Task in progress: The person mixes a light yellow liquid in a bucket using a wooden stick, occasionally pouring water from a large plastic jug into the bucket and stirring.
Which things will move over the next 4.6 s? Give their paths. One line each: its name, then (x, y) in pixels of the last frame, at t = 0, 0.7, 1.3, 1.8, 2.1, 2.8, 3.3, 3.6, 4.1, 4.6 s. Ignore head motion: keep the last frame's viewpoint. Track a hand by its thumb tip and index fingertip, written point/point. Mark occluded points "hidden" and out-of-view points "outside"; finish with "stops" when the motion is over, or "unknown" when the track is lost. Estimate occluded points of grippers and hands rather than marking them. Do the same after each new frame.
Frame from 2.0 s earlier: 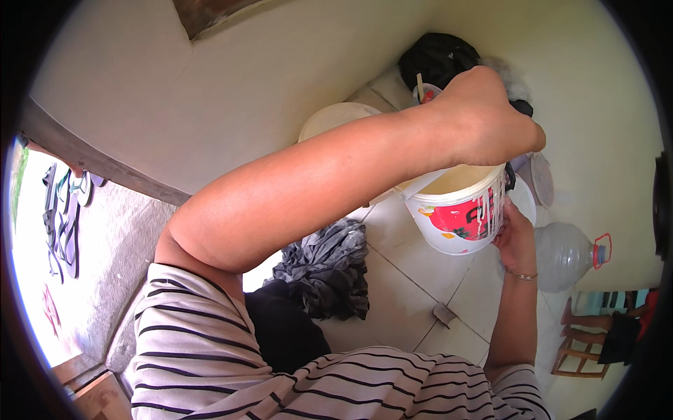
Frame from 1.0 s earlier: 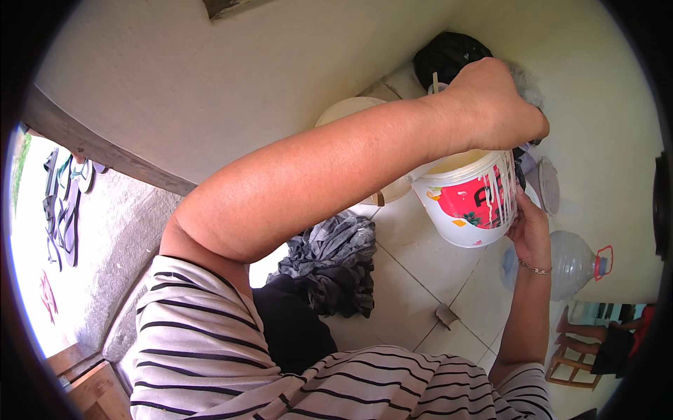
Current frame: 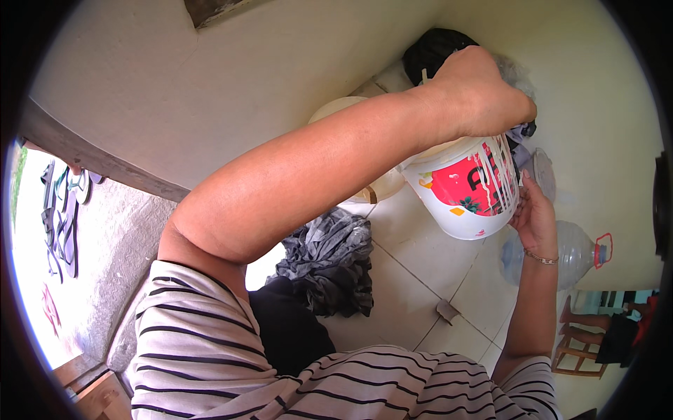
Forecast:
small white paint bucket with red label: (464, 186) (469, 185) (474, 184) (476, 182) (478, 181) (481, 178) (483, 176) (485, 177) (482, 176) (475, 184)
left hand: (524, 117)/(490, 105) (532, 114)/(498, 103) (533, 116)/(497, 105) (534, 116)/(498, 104) (532, 115)/(496, 104) (535, 115)/(498, 103) (534, 113)/(497, 100) (535, 113)/(497, 100) (533, 115)/(495, 101) (552, 137)/(515, 121)
right hand: (529, 170)/(511, 179) (535, 170)/(516, 177) (542, 167)/(521, 178) (544, 167)/(523, 176) (546, 165)/(527, 174) (550, 164)/(533, 167) (552, 162)/(535, 165) (554, 160)/(536, 165) (551, 160)/(534, 164) (534, 177)/(514, 182)

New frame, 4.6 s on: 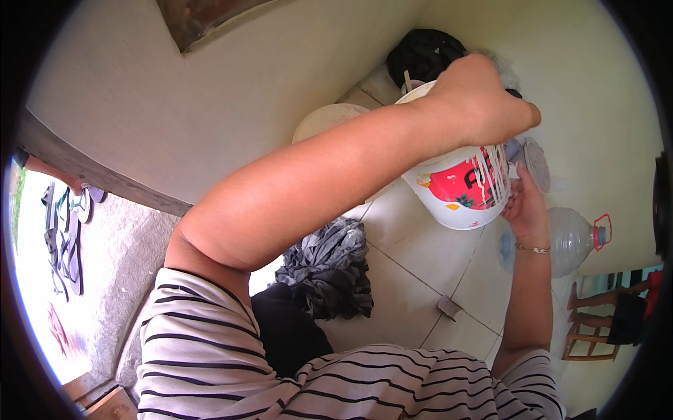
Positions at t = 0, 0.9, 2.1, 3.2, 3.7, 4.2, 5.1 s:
small white paint bucket with red label: (457, 176) (443, 180) (438, 161) (440, 176) (439, 189) (426, 206) (471, 217)
left hand: (525, 119)/(488, 110) (496, 101)/(461, 109) (466, 82)/(430, 91) (519, 110)/(486, 114) (521, 140)/(506, 146) (487, 165)/(474, 170) (534, 240)/(505, 236)
right hand: (519, 164)/(499, 171) (511, 179)/(494, 185) (515, 150)/(502, 163) (496, 183)/(472, 192) (468, 202)/(439, 213) (462, 222)/(437, 233) (462, 247)/(447, 252)

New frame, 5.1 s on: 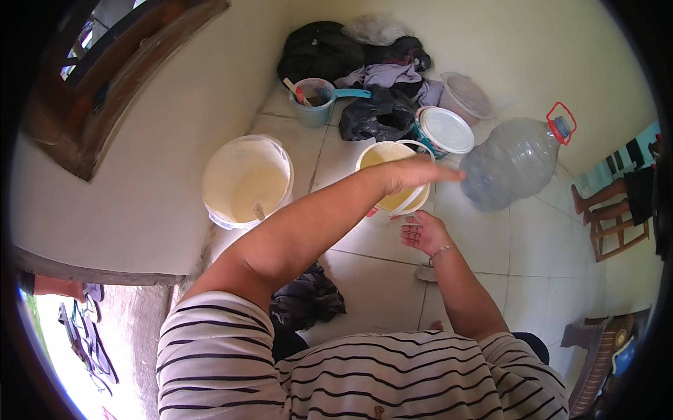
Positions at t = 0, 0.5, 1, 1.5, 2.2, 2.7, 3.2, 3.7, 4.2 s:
small white paint bucket with red label: (393, 181) (380, 169) stops
grey plaid cloth: (308, 297) (308, 297) (288, 284) (306, 290) (317, 290) stops
wooden stirring stick: (259, 212) (259, 212) (259, 212) (259, 212) (256, 207) (257, 175) (272, 193) (283, 204) (279, 189)
left hand: (466, 173)/(443, 182) (300, 303)/(316, 275) (278, 310)/(275, 289) (213, 226)/(227, 228) (241, 224)/(230, 219) (249, 229)/(235, 222) (247, 229)/(241, 226) (242, 230)/(244, 225) (241, 231)/(244, 224)
right hand: (418, 211)/(408, 221) (349, 286)/(350, 273) (308, 298)/(294, 288) (345, 291)/(340, 287) (266, 211)/(280, 204) (277, 172)/(280, 173) (312, 193)/(319, 191) (327, 206)/(334, 204) (346, 195)/(347, 191)

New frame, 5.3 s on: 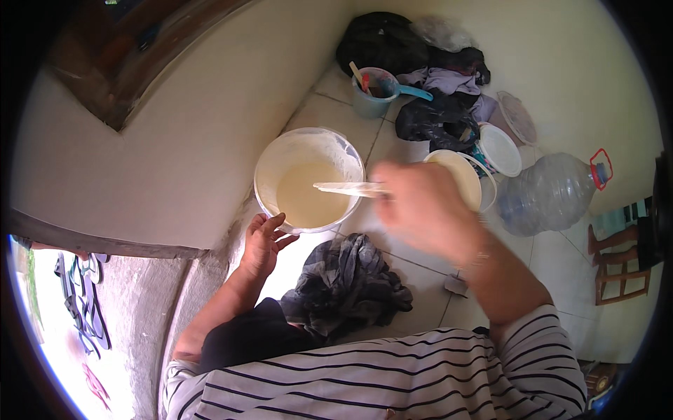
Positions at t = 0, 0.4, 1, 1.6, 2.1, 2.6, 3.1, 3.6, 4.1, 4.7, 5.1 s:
small white paint bucket with red label: (459, 176) (459, 176) (442, 189) (462, 207) (422, 210) (431, 208) (444, 207) (471, 181) (454, 207) (428, 220) (435, 217)
grey plaid cloth: (346, 286) (346, 286) (346, 286) (346, 286) (352, 284) (350, 292) (370, 305) (370, 305) (370, 305) (347, 294) (343, 292)
wooden stirring stick: (353, 189) (308, 197) stops
left hand: (280, 215)/(282, 210) (277, 216)/(280, 207) (258, 189)/(258, 186) (265, 235)/(264, 235) (312, 304)/(322, 281) (313, 296)/(310, 266) (401, 240)/(400, 209) (412, 228)/(413, 168) (387, 238)/(391, 206) (327, 290)/(319, 281) (320, 272)/(323, 269)
right hand: (387, 197)/(389, 185) (390, 195)/(398, 184) (490, 162)/(489, 167) (498, 147)/(487, 153) (437, 189)/(437, 176) (450, 184)/(447, 190) (485, 191)/(471, 199) (556, 191)/(532, 172) (515, 162)/(498, 167) (463, 208)/(460, 210) (391, 288)/(389, 254)

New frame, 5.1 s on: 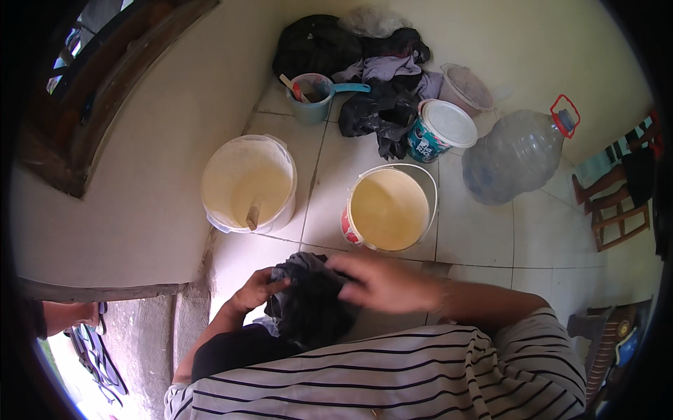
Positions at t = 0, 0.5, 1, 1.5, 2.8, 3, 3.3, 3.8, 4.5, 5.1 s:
grey plaid cloth: (310, 299) (311, 296) (308, 293) (322, 292) stops
large clear water jug with red handle: (514, 155) (514, 155) (514, 155) (514, 155) (499, 170) (489, 173) (484, 171) (467, 181) (508, 203) (510, 207)
left hand: (288, 284)/(292, 280) (293, 322)/(304, 303) (274, 312)/(271, 298) (269, 322)/(259, 296) (536, 151)/(500, 121) (523, 143)/(491, 124) (508, 154)/(478, 132) (479, 168)/(445, 155) (475, 193)/(453, 186) (461, 201)/(444, 195)
right hand: (349, 288)/(341, 255) (319, 295)/(318, 291) (386, 289)/(377, 273) (545, 136)/(570, 142) (514, 160)/(537, 144) (533, 157)/(534, 148) (529, 174)/(515, 186) (525, 171)/(509, 174) (577, 182)/(575, 179) (579, 180)/(571, 187)

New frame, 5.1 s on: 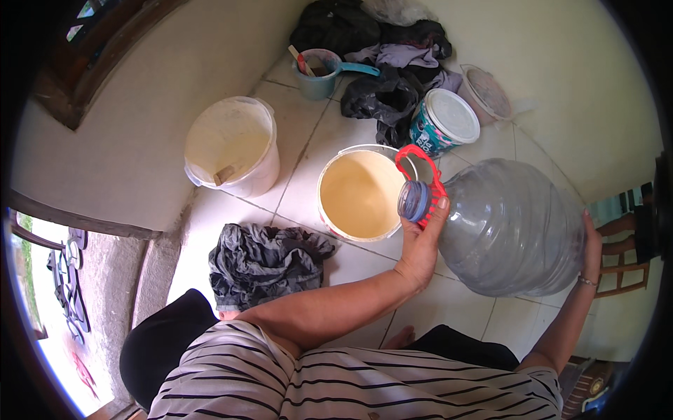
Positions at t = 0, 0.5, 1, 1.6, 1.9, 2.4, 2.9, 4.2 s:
large clear water jug with red handle: (507, 226) (510, 228) (510, 224) (508, 218) (505, 217) (510, 227) (508, 220) (490, 238)
left hand: (441, 199)/(428, 191) (443, 199)/(431, 191) (438, 193)/(426, 186) (448, 185)/(432, 174) (449, 180)/(431, 173) (447, 192)/(432, 187) (452, 186)/(432, 176) (546, 264)/(563, 221)
right hand: (586, 212)/(577, 219) (594, 215)/(584, 227) (597, 210)/(590, 228) (588, 211)/(578, 219) (586, 213)/(579, 212) (595, 217)/(584, 225) (587, 217)/(580, 220) (505, 259)/(478, 258)

